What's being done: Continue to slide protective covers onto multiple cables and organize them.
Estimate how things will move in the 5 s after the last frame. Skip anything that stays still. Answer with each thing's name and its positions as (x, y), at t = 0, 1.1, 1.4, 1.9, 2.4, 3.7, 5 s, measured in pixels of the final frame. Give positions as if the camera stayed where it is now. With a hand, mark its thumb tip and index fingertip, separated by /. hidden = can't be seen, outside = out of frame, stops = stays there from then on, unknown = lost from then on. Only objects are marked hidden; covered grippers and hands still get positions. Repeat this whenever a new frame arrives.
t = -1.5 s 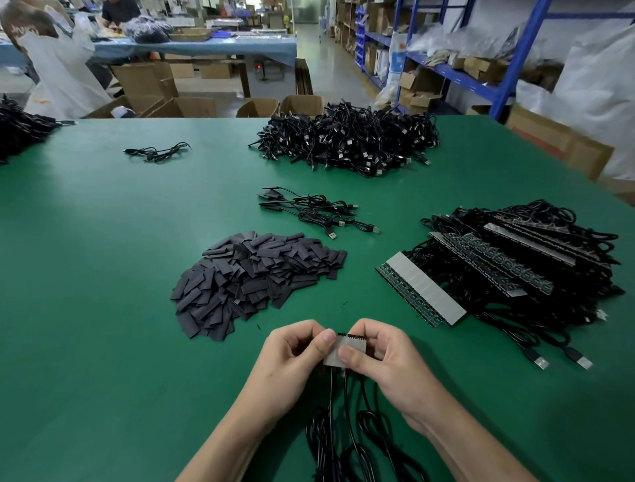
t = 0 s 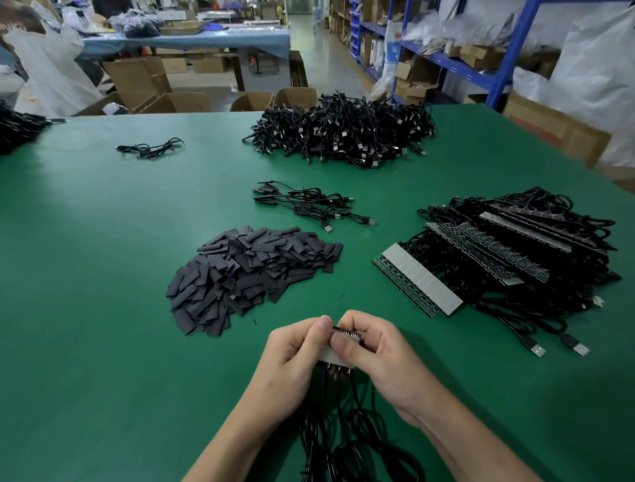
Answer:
black USB cable with circuit board: (314, 422) (314, 402) (333, 392) (425, 338) (386, 331) (381, 333) (378, 336)
black USB cable with circuit board: (325, 429) (326, 421) (327, 424) (326, 409) stops
black USB cable with circuit board: (347, 442) (357, 429) stops
black USB cable with circuit board: (369, 429) (381, 423) (379, 416) stops
flat dark gray protective sleeve: hidden hidden hidden hidden hidden (333, 334) (319, 328)
left hand: (326, 316)/(342, 343) (307, 304)/(328, 328) (310, 303)/(337, 295) (283, 276)/(281, 250) (298, 240)/(310, 230) (346, 340)/(341, 325) (320, 337)/(321, 323)
right hand: (328, 334)/(337, 351) (321, 337)/(301, 337) (339, 329)/(322, 337) (405, 291)/(419, 309) (349, 318)/(364, 330) (345, 323)/(351, 334) (347, 329)/(351, 339)

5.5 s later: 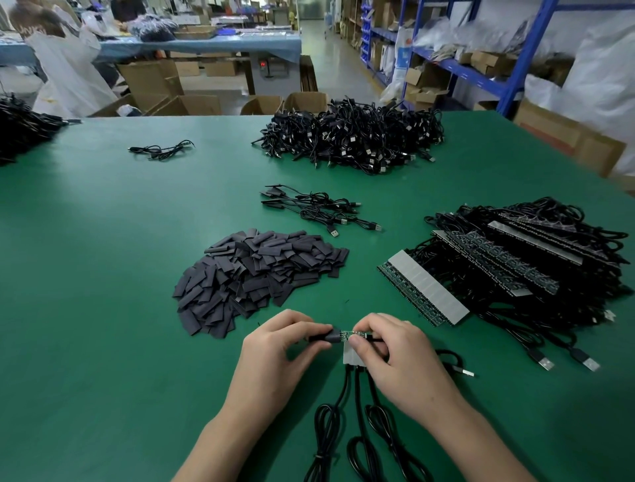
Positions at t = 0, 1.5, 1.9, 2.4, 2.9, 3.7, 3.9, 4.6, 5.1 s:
flat dark gray protective sleeve: (326, 337) (333, 338) (332, 340) (332, 342) (330, 344) (338, 321) (344, 317) (352, 314) (311, 311)
left hand: (327, 346)/(329, 330) (331, 345)/(333, 329) (331, 348)/(331, 330) (332, 349)/(333, 332) (341, 348)/(338, 334) (317, 333)/(318, 311) (327, 330)/(326, 301) (339, 336)/(336, 301) (299, 313)/(302, 303)
right hand: (348, 338)/(355, 349) (356, 340)/(351, 337) (353, 343)/(351, 343) (353, 345)/(352, 348) (351, 344)/(349, 349) (355, 331)/(351, 334) (358, 327)/(359, 333) (362, 324)/(369, 329) (361, 344)/(360, 327)

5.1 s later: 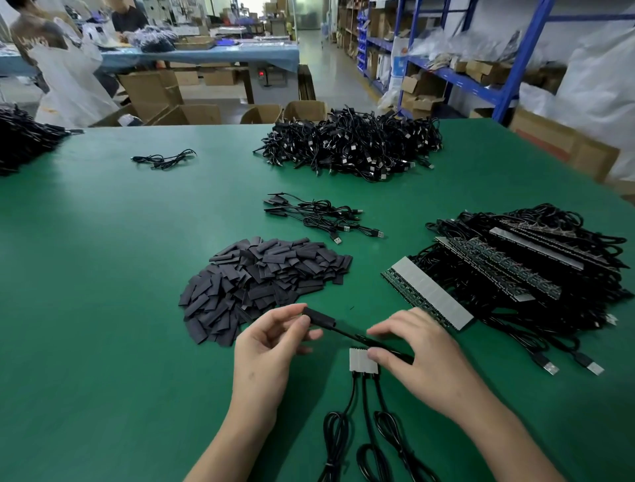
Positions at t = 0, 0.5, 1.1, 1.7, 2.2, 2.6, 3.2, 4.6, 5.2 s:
black USB cable with circuit board: (382, 347) (362, 261) (311, 211) (323, 212) (323, 212) (323, 212) (323, 212) (323, 212) hidden
black USB cable with circuit board: (336, 424) (336, 424) (324, 409) (327, 419) (325, 422) (325, 420) (324, 421) (322, 421) (317, 410)
black USB cable with circuit board: (371, 443) (371, 443) (358, 413) (365, 431) stops
black USB cable with circuit board: (391, 429) (391, 429) (374, 406) (386, 418) stops
flat dark gray protective sleeve: (319, 318) (312, 229) (265, 206) (282, 211) (282, 211) (282, 211) (282, 211) (282, 211) hidden
left hand: (305, 321)/(309, 310) (369, 365)/(352, 329) (350, 364)/(340, 331) (341, 338)/(336, 354) (346, 338)/(342, 345) (342, 340)/(343, 342) (341, 339)/(341, 345) (345, 347)/(343, 346) (336, 338)/(333, 331)
right hand: (367, 350)/(365, 334) (359, 267)/(365, 275) (316, 206)/(316, 210) (344, 346)/(357, 362) (339, 344)/(347, 348) (339, 345)/(344, 337) (340, 346)/(344, 338) (344, 346)/(353, 345) (341, 349)/(340, 324)

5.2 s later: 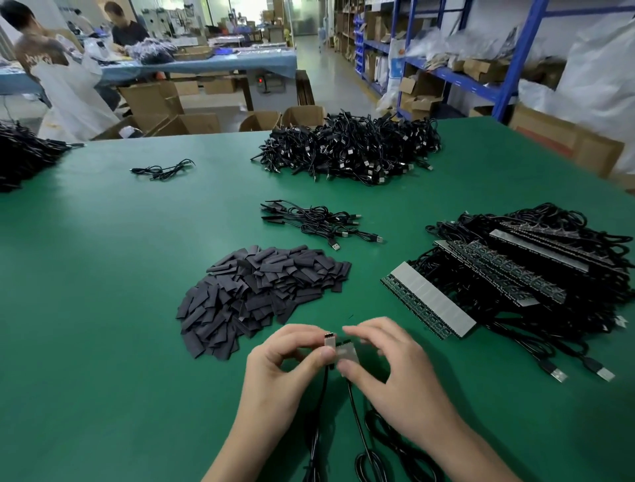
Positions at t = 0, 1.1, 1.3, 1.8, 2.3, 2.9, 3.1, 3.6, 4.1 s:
black USB cable with circuit board: (314, 427) (424, 412) (421, 417) (421, 420) (419, 422) (417, 428) (417, 431) (417, 435) (424, 429)
flat dark gray protective sleeve: hidden hidden (261, 271) (293, 293) (313, 337) (320, 347) (321, 351) (331, 360) (332, 361)
left hand: (333, 350)/(330, 343) (273, 270)/(274, 261) (274, 274)/(274, 269) (313, 303)/(313, 284) (315, 345)/(321, 330) (322, 353)/(330, 339) (322, 358)/(330, 343) (333, 367)/(343, 351) (334, 368)/(344, 352)
right hand: (338, 361)/(338, 335) (380, 330)/(372, 351) (374, 332)/(368, 354) (373, 333)/(366, 354) (365, 340)/(370, 364) (355, 349)/(365, 374) (354, 352)/(362, 374) (348, 360)/(352, 378) (355, 354)/(360, 374)

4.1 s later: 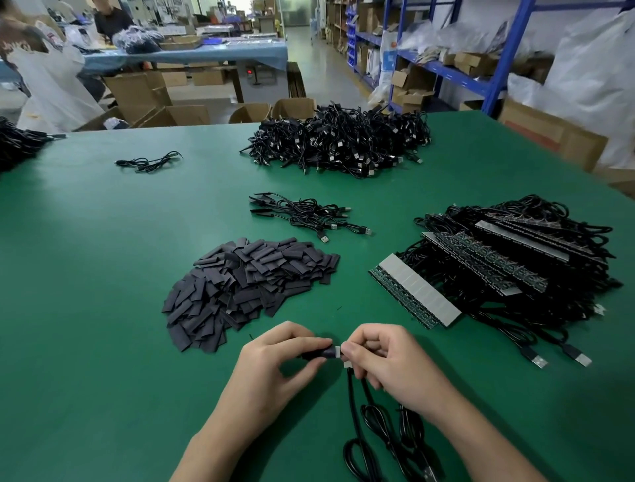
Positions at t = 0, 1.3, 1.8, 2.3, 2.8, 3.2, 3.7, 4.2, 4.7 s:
black USB cable with circuit board: (409, 415) (412, 411) (412, 412) (411, 412) (416, 413) (414, 413) (413, 415) (408, 410) (398, 404)
flat dark gray protective sleeve: (319, 352) (325, 355) (323, 355) (317, 344) (319, 341) (316, 351) (315, 353) (315, 352) (310, 334)
left hand: (321, 359)/(331, 342) (337, 361)/(336, 344) (338, 360)/(337, 348) (317, 342)/(319, 333) (313, 345)/(318, 321) (325, 366)/(326, 341) (326, 363)/(326, 345) (326, 360)/(324, 340) (315, 345)/(308, 313)
right hand: (342, 344)/(346, 363) (342, 346)/(344, 362) (339, 348)/(340, 359) (342, 345)/(341, 349) (343, 344)/(345, 357) (343, 346)/(345, 357) (340, 347)/(345, 361) (339, 348)/(341, 355) (338, 346)/(338, 354)

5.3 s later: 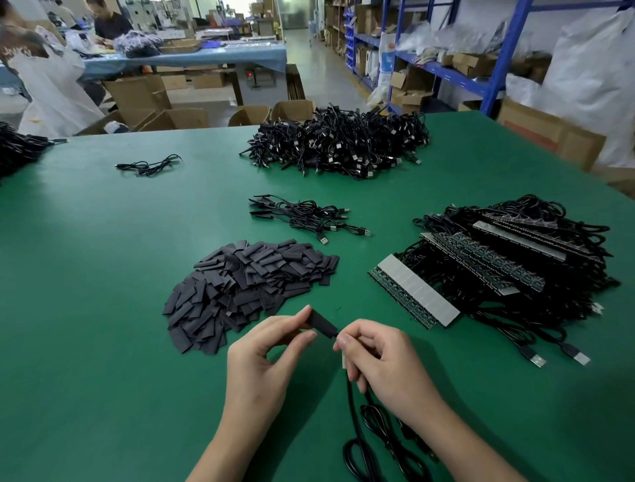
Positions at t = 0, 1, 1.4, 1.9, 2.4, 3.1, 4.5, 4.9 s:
black USB cable with circuit board: (397, 407) (396, 413) (379, 377) (382, 293) (303, 215) stops
black USB cable with circuit board: (356, 438) (356, 438) (356, 438) (356, 438) (353, 438) (348, 453) (343, 434) (401, 420)
black USB cable with circuit board: (377, 421) (377, 421) (377, 421) (377, 421) (372, 419) (364, 436) (370, 436) (363, 409)
flat dark gray protective sleeve: (321, 323) (325, 323) (306, 320) (333, 259) (261, 214) stops
left hand: (311, 336)/(309, 309) (314, 332)/(314, 307) (292, 322)/(288, 315) (347, 363)/(339, 330) (348, 373)/(332, 340) (328, 341)/(322, 367) (314, 328)/(327, 327) (255, 308)/(258, 312)
right hand: (340, 335)/(338, 354) (339, 337)/(333, 354) (344, 343)/(338, 334) (359, 299)/(356, 296) (294, 228)/(298, 224) (327, 352)/(336, 372) (314, 361)/(323, 351) (390, 313)/(373, 329)

